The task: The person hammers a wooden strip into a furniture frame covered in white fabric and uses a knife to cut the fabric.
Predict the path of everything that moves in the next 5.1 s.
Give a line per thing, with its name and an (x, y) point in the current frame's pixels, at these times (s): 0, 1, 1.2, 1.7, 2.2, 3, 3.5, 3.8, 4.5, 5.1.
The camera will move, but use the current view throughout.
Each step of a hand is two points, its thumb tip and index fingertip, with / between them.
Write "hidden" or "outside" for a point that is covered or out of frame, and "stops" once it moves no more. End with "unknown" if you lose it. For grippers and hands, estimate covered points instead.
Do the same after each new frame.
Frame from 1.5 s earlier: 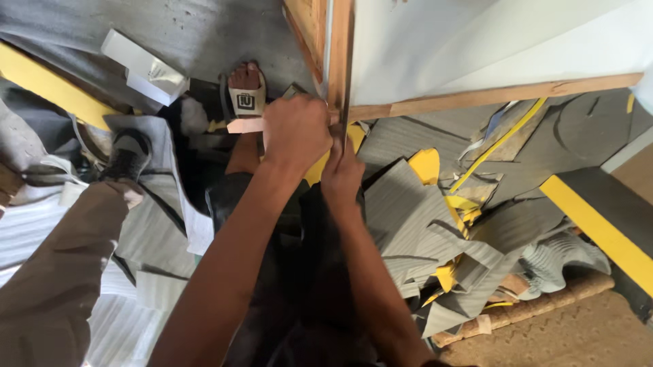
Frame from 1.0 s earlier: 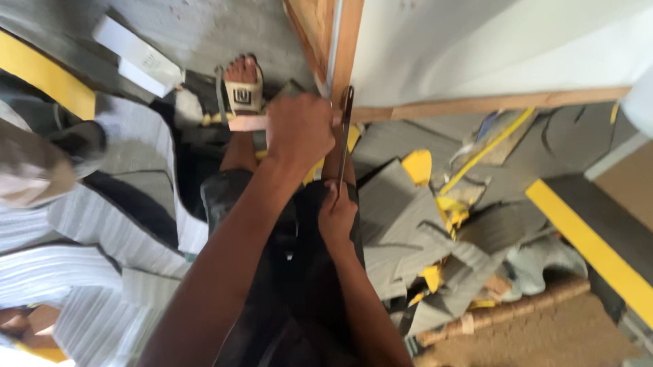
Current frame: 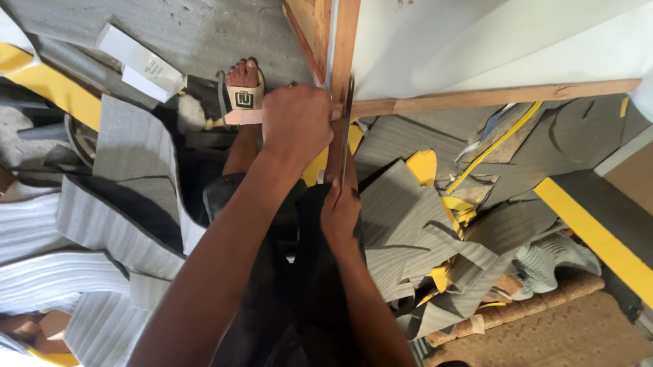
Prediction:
flat metal saw blade: (347, 131) (356, 79) (345, 130) (348, 113) (357, 73) (350, 215) (385, 47) (383, 40) (316, 58) (486, 80)
short wooden strip piece: (262, 116) (264, 122) (264, 117) (261, 116) (263, 120) (264, 122) (276, 136) (281, 130) (274, 130) (258, 175)
left hand: (336, 114)/(323, 114) (333, 124)/(320, 122) (338, 117)/(323, 119) (333, 115)/(317, 118) (338, 119)/(320, 123) (337, 116)/(317, 115) (321, 126)/(315, 124) (327, 120)/(319, 121) (324, 125)/(315, 122) (269, 171)/(261, 174)
right hand: (336, 177)/(341, 163) (338, 146)/(339, 135) (333, 164)/(342, 145) (332, 158)/(338, 144) (328, 151)/(328, 145) (348, 226)/(343, 226) (382, 75)/(394, 55) (383, 81)/(393, 62) (372, 89)/(378, 71) (454, 104)/(453, 91)

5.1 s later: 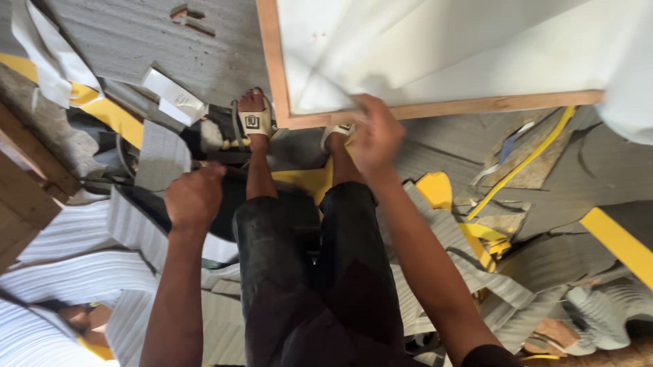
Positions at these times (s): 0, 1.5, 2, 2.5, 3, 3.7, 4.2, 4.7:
flat metal saw blade: (326, 80) hidden (326, 12) stops
short wooden strip piece: (212, 169) hidden hidden (147, 94) stops
left hand: (228, 169)/(224, 172) (285, 112)/(272, 112) (291, 110)/(278, 108) (270, 114)/(262, 119) (286, 117)/(271, 108) (286, 121)/(280, 121) (230, 155)/(241, 156) (247, 180)/(248, 179)
right hand: (362, 107)/(358, 97) (332, 134)/(325, 118) (336, 131)/(324, 115) (333, 127)/(323, 112) (293, 131)/(292, 112) (292, 136)/(287, 125) (321, 42)/(319, 53) unknown

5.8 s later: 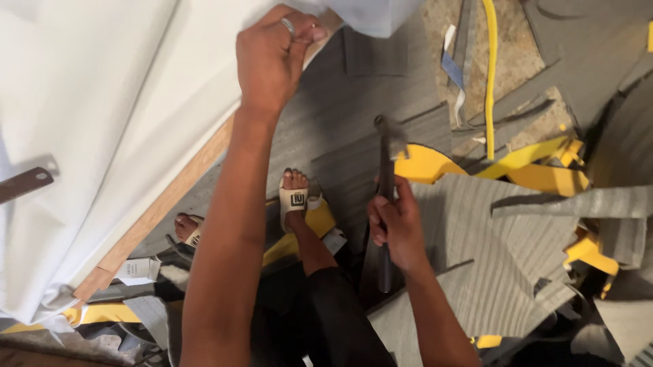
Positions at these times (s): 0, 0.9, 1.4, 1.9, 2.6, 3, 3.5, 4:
claw hammer: (387, 183) (369, 89) (393, 125) (398, 83) (385, 95) (512, 101) (440, 155) (337, 208)
left hand: (313, 24)/(315, 23) (324, 29)/(317, 27) (311, 61)/(296, 33) (306, 60)/(291, 35) (310, 65)/(295, 38) (203, 29)/(210, 26) (178, 62)/(177, 38) (124, 159)/(127, 166)
right hand: (381, 198)/(379, 181) (383, 117)/(376, 106) (393, 145)/(379, 140) (408, 118)/(407, 118) (382, 127)/(380, 132) (420, 154)/(409, 156) (409, 182)/(403, 160) (341, 216)/(343, 233)

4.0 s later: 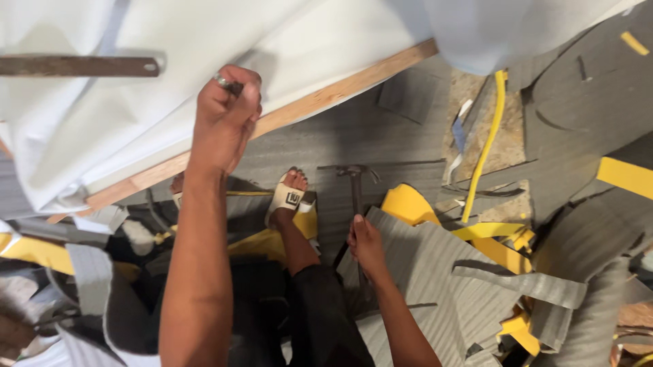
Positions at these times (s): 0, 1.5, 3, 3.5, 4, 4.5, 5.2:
claw hammer: (358, 209) (356, 234) (326, 178) (410, 232) (360, 208) (363, 198) (367, 189)
small metal nail: hidden (292, 164) (297, 124) (300, 123) stops
left hand: (255, 82)/(253, 89) (283, 145)/(304, 141) (288, 122)/(300, 109) (289, 124)/(300, 112) (279, 135)/(266, 108) (275, 138)/(267, 114) (274, 139)/(268, 116)
right hand: (361, 217)/(355, 233) (357, 233)/(351, 251) (327, 196)/(332, 185) (341, 221)/(345, 214) (353, 223)/(344, 225) (346, 217)/(342, 214) (357, 228)/(360, 223)

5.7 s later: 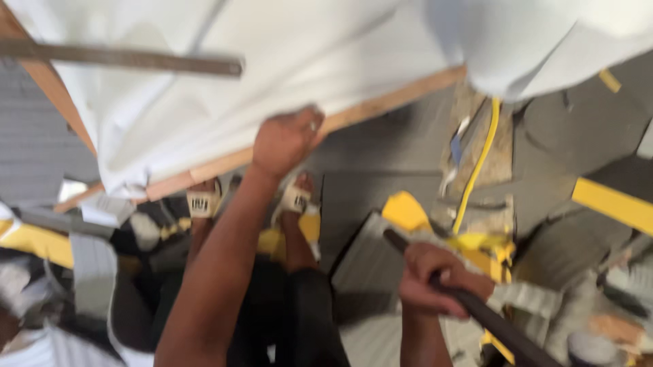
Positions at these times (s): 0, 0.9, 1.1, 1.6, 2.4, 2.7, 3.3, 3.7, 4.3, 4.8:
claw hammer: (480, 311) (446, 229) (344, 212) (427, 213) (388, 104) (371, 112) (435, 112) (410, 125) (411, 123) (397, 114)
left hand: (320, 134)/(318, 113) (318, 136)/(313, 116) (294, 99)/(295, 103) (282, 90)/(285, 90) (282, 95)/(278, 80) (284, 96)/(283, 80) (295, 101)/(296, 86) (309, 118)/(310, 110) stops
right hand: (427, 262)/(425, 254) (421, 241)/(413, 224) (352, 218)/(355, 203) (416, 216)/(418, 207) (406, 125)/(392, 90) (384, 133)/(382, 102) (421, 130)/(451, 116) (405, 126)/(416, 130) (409, 127)/(418, 119) (390, 126)/(408, 115)

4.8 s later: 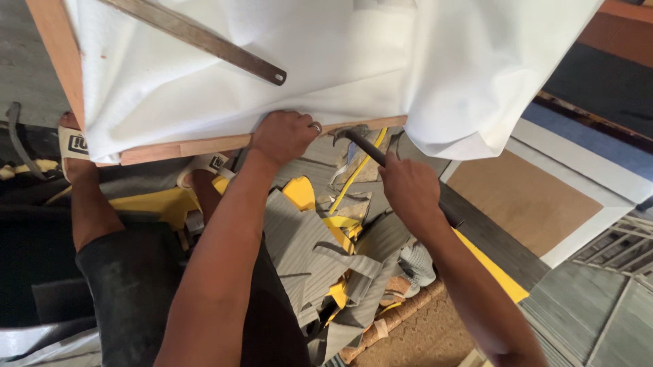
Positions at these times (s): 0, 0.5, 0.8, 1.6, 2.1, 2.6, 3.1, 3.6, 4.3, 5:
claw hammer: (386, 163) (401, 160) (401, 164) (360, 198) (397, 187) (383, 171) (390, 182) (392, 193) (389, 179) (381, 191)
left hand: (307, 134)/(310, 134) (312, 135)/(314, 133) (314, 133)/(314, 130) (298, 139)/(301, 126) (299, 136)/(300, 122) (299, 135)/(300, 118) (298, 137)/(301, 118) (303, 133)/(304, 120) (294, 129)/(304, 118) (276, 145)/(292, 132)
right hand: (380, 170)/(391, 166) (393, 165)/(408, 162) (389, 168)/(403, 165) (369, 195)/(364, 180) (399, 194)/(398, 181) (369, 166)/(364, 174) (427, 175)/(397, 182) (454, 208)/(423, 211) (465, 204)/(432, 199) (449, 242)/(415, 229)

